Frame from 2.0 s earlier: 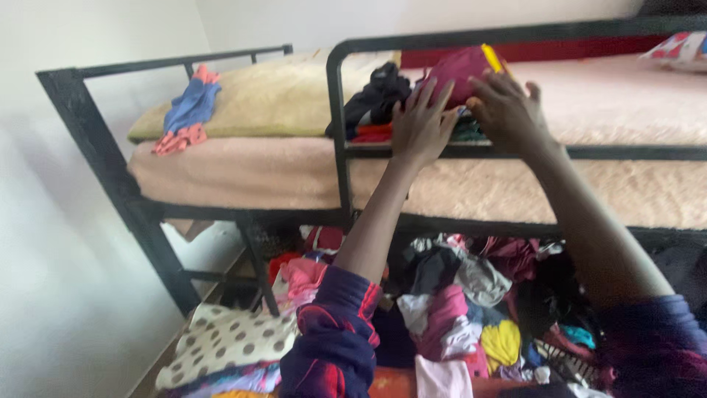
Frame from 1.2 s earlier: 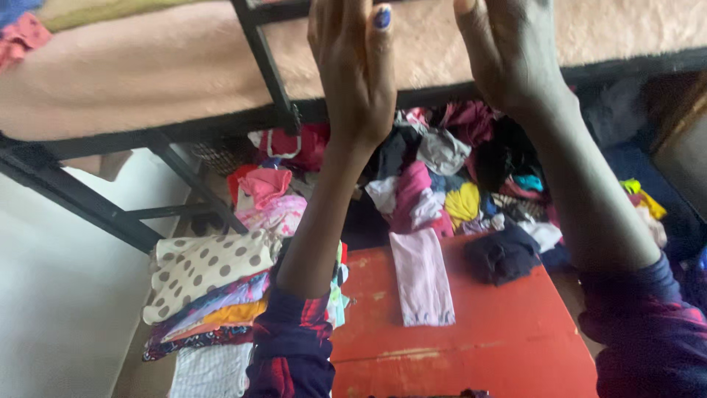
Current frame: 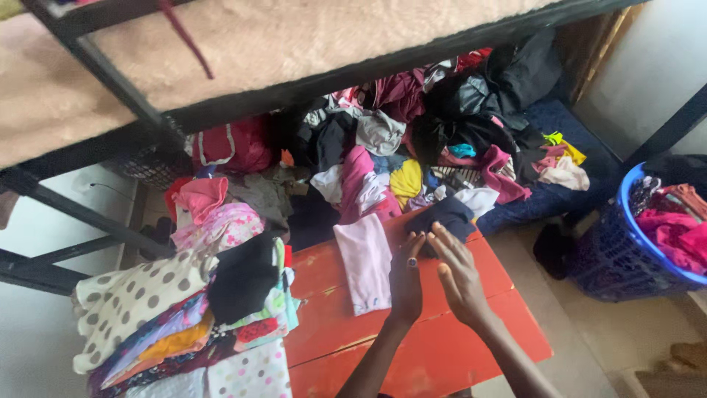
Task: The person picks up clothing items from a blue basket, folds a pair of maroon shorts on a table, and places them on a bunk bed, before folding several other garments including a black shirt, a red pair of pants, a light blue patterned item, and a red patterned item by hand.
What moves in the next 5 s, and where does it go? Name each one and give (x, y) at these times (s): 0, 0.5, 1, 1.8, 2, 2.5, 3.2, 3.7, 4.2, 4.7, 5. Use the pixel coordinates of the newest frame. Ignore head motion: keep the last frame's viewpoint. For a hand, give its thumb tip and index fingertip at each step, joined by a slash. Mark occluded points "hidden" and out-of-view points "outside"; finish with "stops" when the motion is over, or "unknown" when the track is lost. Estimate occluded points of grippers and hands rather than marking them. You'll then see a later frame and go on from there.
dark navy garment with yellow patch: (444, 221) (444, 221) (438, 220) (450, 230) (449, 240) (450, 269) (451, 265) (458, 266) (457, 265) (457, 259) (495, 257)
left hand: (412, 259)/(420, 236) (438, 241)/(439, 234) (448, 255)/(436, 223) (430, 224)/(428, 216) (415, 240)/(415, 231) (397, 272)/(399, 271) (397, 276)/(411, 273) (410, 280)/(417, 274) (426, 269)/(415, 260) (466, 257)/(462, 260) (422, 255)/(406, 252)
right hand: (440, 266)/(434, 237) (453, 250)/(447, 234) (458, 255)/(449, 236) (468, 234)/(467, 232) (471, 246)/(472, 245) (487, 270)/(493, 260) (431, 295)/(432, 264) (431, 284)/(433, 261) (491, 262)/(488, 261) (471, 269)/(473, 265) (533, 254)/(540, 243)

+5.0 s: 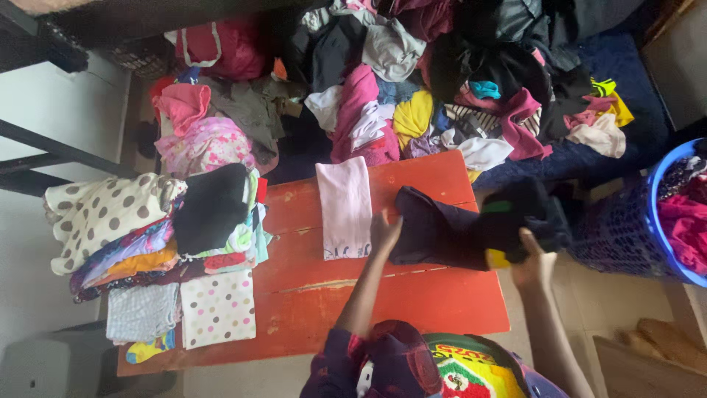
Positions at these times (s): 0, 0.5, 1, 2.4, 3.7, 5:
dark navy garment with yellow patch: (481, 229) (495, 233) (431, 233) (425, 268) (351, 208) (333, 190)
left hand: (406, 214)/(390, 207) (402, 244)/(389, 222) (407, 220)/(424, 215) (409, 278)/(397, 267) (330, 218)/(313, 203) (592, 273)/(602, 251)
right hand: (521, 234)/(532, 222) (564, 245)/(559, 233) (460, 249)/(481, 225) (463, 290)/(455, 288) (371, 195)/(369, 190) (627, 311)/(628, 278)

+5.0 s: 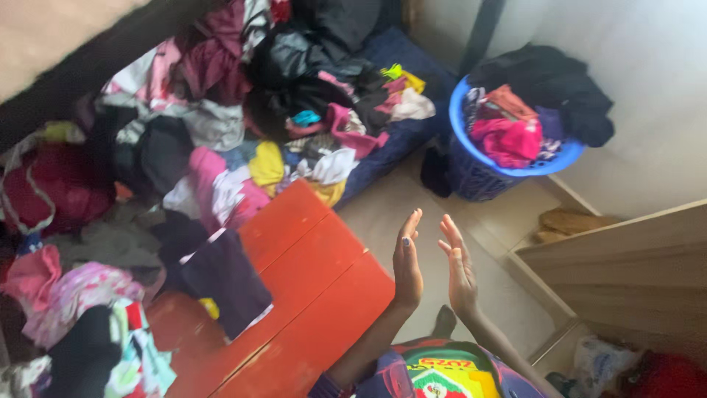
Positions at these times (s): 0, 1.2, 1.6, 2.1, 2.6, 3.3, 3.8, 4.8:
salmon-red pants: (510, 104) (510, 104) (510, 104) (471, 96) (495, 85) (447, 86) (376, 133) (260, 298)
stack of folded patterned clothes: (506, 112) (506, 112) (506, 112) (463, 85) (481, 82) (439, 90) (385, 147) (272, 316)
left hand: (405, 239)/(415, 212) (421, 139)/(448, 141) (416, 124)/(433, 131) (424, 115)/(434, 125) (447, 114)/(450, 122) (408, 130)/(431, 123) (350, 177)/(366, 165) (299, 327)/(296, 296)
right hand: (456, 249)/(449, 221) (470, 167)/(473, 150) (448, 143)/(460, 129) (445, 131)/(459, 107) (479, 112)/(506, 94) (445, 116)/(447, 90) (389, 163)/(380, 131) (310, 306)/(265, 325)

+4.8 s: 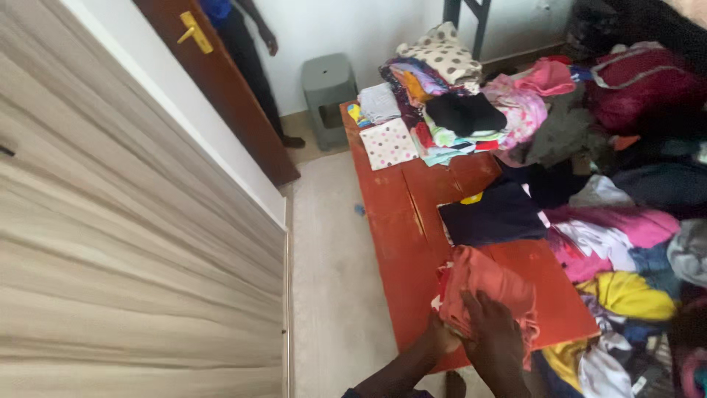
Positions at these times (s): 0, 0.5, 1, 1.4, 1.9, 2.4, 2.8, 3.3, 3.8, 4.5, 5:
salmon-red pants: (489, 293) (472, 268) (458, 263) (453, 268) (454, 269) (452, 277) (455, 269) stops
stack of folded patterned clothes: (475, 307) (466, 280) (454, 273) (448, 276) (449, 277) (448, 281) (457, 273) stops
left hand: (438, 300)/(466, 306) (434, 288)/(455, 290) (429, 289)/(448, 290) (427, 288)/(444, 290) (420, 287)/(436, 288) (401, 274)/(413, 275) (435, 255)/(428, 249) (479, 286)/(472, 276) (485, 289)/(482, 285) (475, 287)/(469, 277) (468, 277)/(462, 266)
right hand: (466, 337)/(465, 293) (470, 319)/(449, 274) (460, 306)/(438, 272) (453, 304)/(437, 280) (447, 308)/(435, 280) (445, 319)/(433, 289) (455, 304)/(454, 276) (619, 272)/(601, 265) outside/(678, 337) (695, 297)/(683, 314) (687, 274)/(647, 302)

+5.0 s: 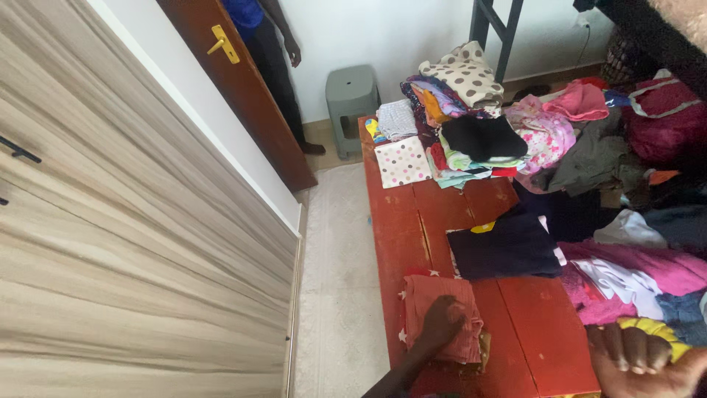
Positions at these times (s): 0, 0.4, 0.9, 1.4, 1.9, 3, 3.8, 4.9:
salmon-red pants: (442, 316) (442, 316) (442, 316) (442, 316) (442, 316) (442, 316) (460, 331) (460, 335)
left hand: (463, 315)/(458, 303) (448, 304)/(444, 295) (442, 307)/(438, 294) (446, 311)/(437, 297) (432, 312)/(422, 292) (374, 249)/(401, 232) (456, 330)/(464, 328) (461, 341)/(469, 343)
right hand: outside/(656, 381) (481, 317)/(475, 308) (458, 366)/(443, 335) (446, 338)/(446, 322) (435, 335)/(439, 315) (515, 250)/(473, 228) (514, 368)/(501, 360) (470, 382)/(478, 383)

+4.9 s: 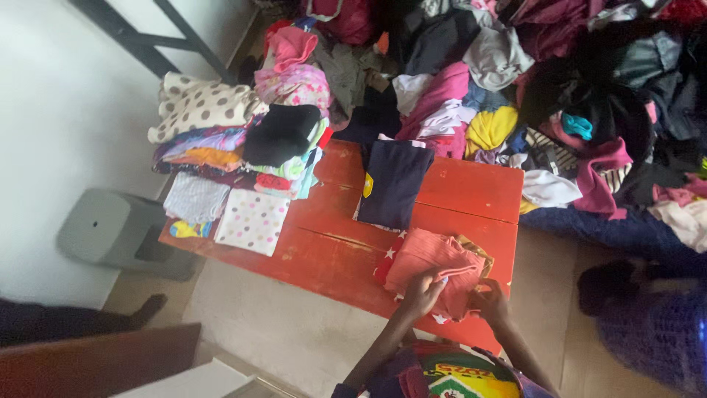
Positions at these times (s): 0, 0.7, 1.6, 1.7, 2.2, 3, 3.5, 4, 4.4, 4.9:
salmon-red pants: (435, 271) (428, 275) (408, 257) (408, 258) (409, 259) (398, 257) (382, 247) (358, 242) (349, 241) (340, 248)
left hand: (444, 278)/(447, 272) (424, 272)/(431, 270) (352, 226)/(356, 214) (352, 227)/(357, 215) (353, 237)/(364, 224) (335, 229)/(349, 217) (272, 216)/(283, 202) (239, 212)/(253, 199) (223, 218)/(237, 205) (198, 214)/(213, 199)
right hand: (472, 285)/(475, 279) (468, 279)/(466, 279) (431, 267)/(430, 262) (418, 267)/(420, 255) (390, 270)/(411, 240) (454, 257)/(462, 242) (514, 301)/(506, 283) (467, 299)/(489, 261) (438, 280)/(461, 260) (485, 293)/(482, 275)

